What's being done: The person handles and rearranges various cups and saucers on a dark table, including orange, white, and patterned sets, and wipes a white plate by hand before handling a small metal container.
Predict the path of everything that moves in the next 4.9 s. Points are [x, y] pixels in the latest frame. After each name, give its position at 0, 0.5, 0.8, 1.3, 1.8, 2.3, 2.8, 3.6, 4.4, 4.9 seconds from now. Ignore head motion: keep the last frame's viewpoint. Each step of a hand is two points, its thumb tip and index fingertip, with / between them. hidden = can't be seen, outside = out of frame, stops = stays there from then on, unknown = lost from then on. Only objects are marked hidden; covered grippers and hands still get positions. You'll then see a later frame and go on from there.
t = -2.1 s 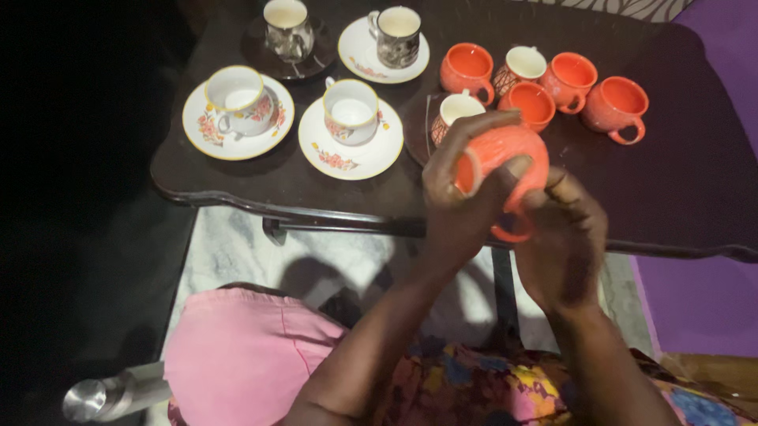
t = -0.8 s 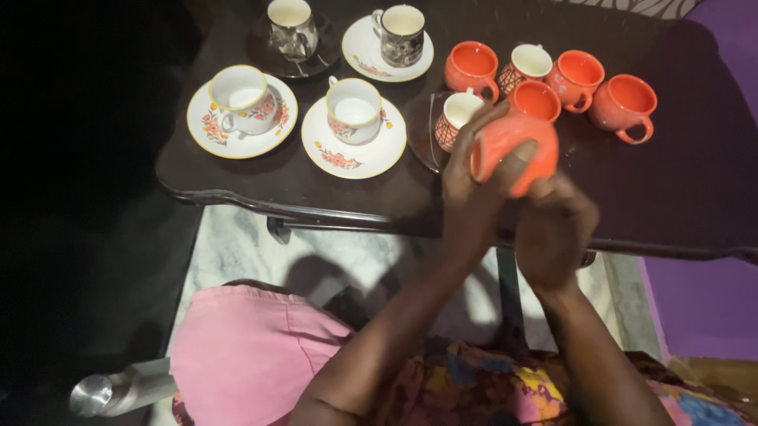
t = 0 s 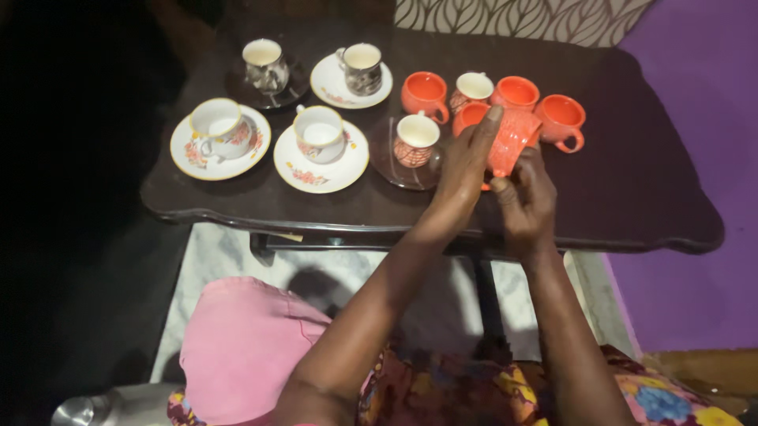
orange ceramic cup: [513, 142] [572, 174] [578, 129] [521, 127] [515, 119] [513, 112] [611, 130] [597, 112] stops
orange ceramic cup: [559, 120] [559, 120] [559, 120] [559, 120] [559, 120] [559, 120] [559, 120] [561, 104] [505, 157] [492, 157]
left hand: [490, 119]/[505, 133] [475, 105]/[500, 111] [525, 124]/[504, 102] [496, 127]/[498, 111] [493, 143]/[496, 136] [471, 126]/[487, 135] [536, 184]/[528, 163] [533, 186]/[534, 173] [516, 149]/[494, 117] [484, 139]/[471, 115]
right hand: [495, 176]/[494, 158] [496, 170]/[501, 140] [535, 131]/[517, 133] [506, 150]/[504, 136] [489, 177]/[496, 157] [484, 171]/[483, 163] [621, 165]/[622, 158] [578, 122]/[576, 101] [525, 161]/[515, 150] [499, 175]/[495, 185]

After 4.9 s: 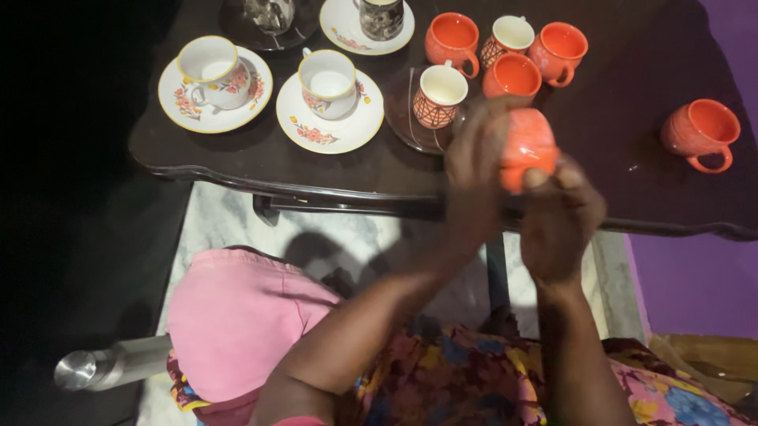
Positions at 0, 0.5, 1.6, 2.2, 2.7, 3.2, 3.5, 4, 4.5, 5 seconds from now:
orange ceramic cup: [526, 149] [531, 141] [513, 149] [525, 165] [546, 191] [545, 192] [544, 187] [532, 150] [543, 146] [583, 150]
left hand: [527, 135]/[513, 104] [543, 143]/[519, 92] [518, 132]/[529, 108] [505, 110]/[537, 127] [550, 139]/[564, 160] [553, 144]/[564, 158] [548, 140]/[560, 168] [509, 121]/[531, 104] [548, 144]/[548, 156] [557, 152]/[565, 177]
right hand: [537, 178]/[530, 188] [537, 182]/[535, 160] [502, 189]/[501, 166] [525, 180]/[566, 115] [562, 177]/[582, 115] [563, 163]/[618, 91] [553, 182]/[609, 97] [560, 177]/[562, 146] [550, 168]/[566, 120] [563, 168]/[569, 135]

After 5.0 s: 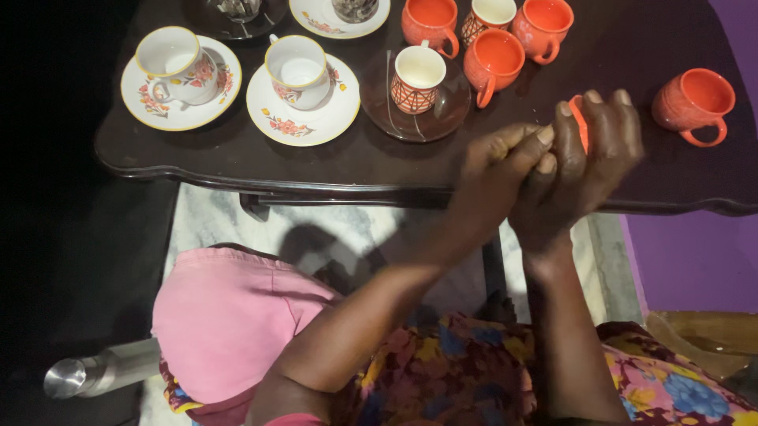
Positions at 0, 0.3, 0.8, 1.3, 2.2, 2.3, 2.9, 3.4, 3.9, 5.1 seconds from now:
orange ceramic cup: [577, 128] [582, 138] [598, 133] [585, 140] [582, 129] [580, 125] [590, 143] [590, 124] [579, 124] [579, 131]
left hand: [549, 131]/[559, 157] [575, 157]/[568, 160] [569, 140]/[579, 159] [588, 184]/[593, 150] [586, 173]/[589, 134] [582, 166]/[588, 128] [585, 189]/[603, 147] [570, 147]/[581, 116] [554, 125]/[567, 110] [551, 130]/[573, 120]
right hand: [556, 149]/[561, 112] [653, 117]/[601, 98] [594, 146]/[609, 100] [677, 127]/[618, 108] [611, 137]/[614, 78] [593, 147]/[615, 78] [672, 115]/[626, 100] [594, 148]/[611, 78] [575, 171]/[621, 72] [599, 152]/[607, 87]

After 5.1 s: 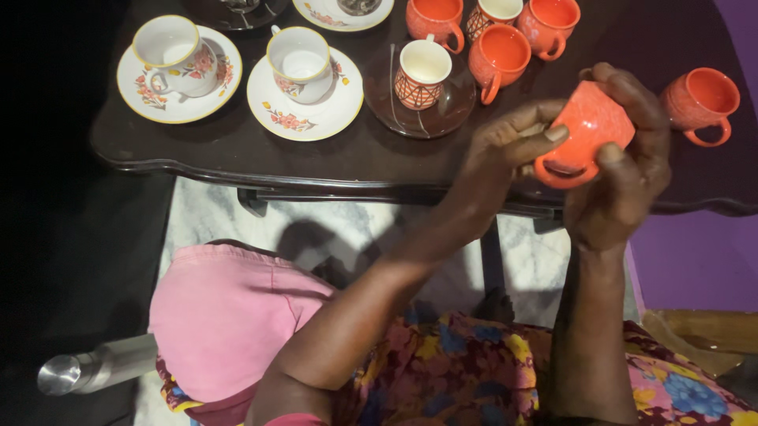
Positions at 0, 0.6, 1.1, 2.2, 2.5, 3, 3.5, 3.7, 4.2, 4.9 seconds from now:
orange ceramic cup: [587, 130] [571, 168] [558, 150] [544, 144] [534, 150] [507, 121] [557, 101] [615, 105] [614, 101] [612, 106]
orange ceramic cup: [499, 57] [499, 57] [499, 57] [499, 57] [499, 57] [499, 57] [499, 57] [499, 57] [499, 57] [522, 81]
left hand: [559, 129]/[581, 119] [564, 140]/[563, 160] [520, 107]/[544, 117] [515, 107]/[521, 104] [553, 159]/[537, 99] [529, 127]/[512, 93] [543, 116]/[526, 79] [590, 183]/[564, 133] [578, 170]/[578, 146] [495, 122]/[501, 95]
right hand: [609, 152]/[617, 85] [599, 153]/[579, 125] [587, 148]/[577, 103] [548, 168]/[593, 119] [585, 158]/[583, 128] [527, 160]/[580, 106] [558, 144]/[573, 116] [619, 137]/[630, 117] [613, 122]/[620, 89] [547, 100]/[544, 94]

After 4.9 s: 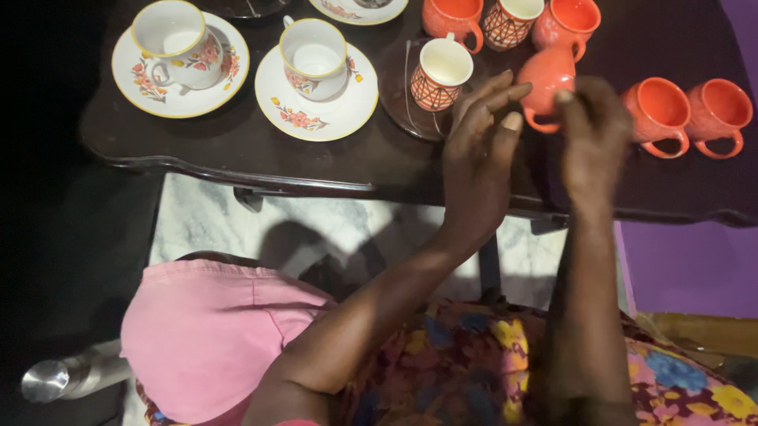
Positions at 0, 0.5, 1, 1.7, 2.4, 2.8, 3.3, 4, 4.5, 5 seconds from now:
orange ceramic cup: [547, 80] [518, 145] [541, 150] [547, 142] [516, 131] [529, 140] [547, 134] [595, 147] [626, 154] [615, 144]
left hand: [520, 120]/[526, 93] [488, 88]/[546, 104] [512, 112]/[540, 113] [535, 100]/[560, 91] [532, 114]/[535, 100] [509, 97]/[543, 111] [526, 92]/[550, 109] [592, 160]/[583, 153] [607, 181]/[600, 166] [613, 179]/[594, 162]
right hand: [563, 101]/[561, 94] [516, 174]/[524, 155] [524, 169]/[531, 158] [519, 186]/[526, 160] [522, 181]/[527, 154] [504, 186]/[518, 164] [538, 172]/[547, 156] [638, 136]/[617, 110] [698, 124]/[641, 100] [664, 141]/[625, 117]

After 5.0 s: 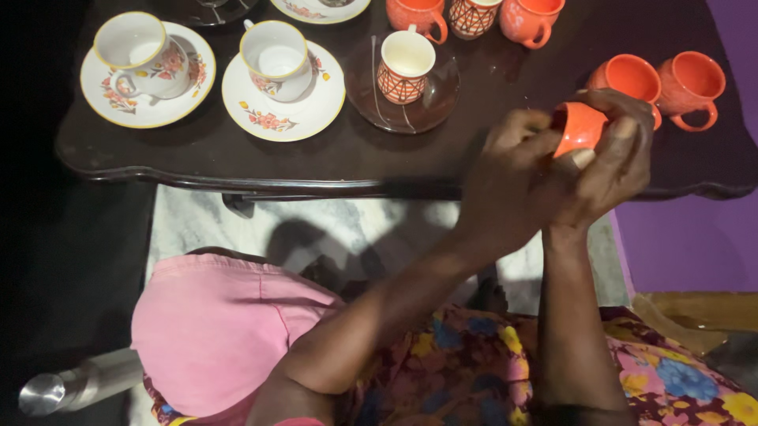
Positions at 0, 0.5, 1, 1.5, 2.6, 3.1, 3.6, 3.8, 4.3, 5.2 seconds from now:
orange ceramic cup: [580, 130] [589, 129] [561, 135] [553, 143] [489, 133] [500, 136] [614, 57] [705, 16] [681, 31] [662, 39]
left hand: [585, 165]/[566, 149] [576, 132]/[571, 158] [517, 98]/[551, 98] [514, 100]/[541, 108] [454, 75]/[494, 88] [482, 81]/[506, 88] [575, 142]/[543, 89] [578, 173]/[572, 127] [583, 183]/[577, 154] [584, 176]/[581, 153]
right hand: [632, 125]/[594, 102] [587, 142]/[591, 97] [591, 142]/[580, 84] [624, 137]/[570, 95] [481, 199]/[495, 143] [483, 185]/[493, 157] [616, 112]/[633, 93] [709, 55]/[727, 15] [677, 55]/[691, 33] [670, 42]/[675, 40]

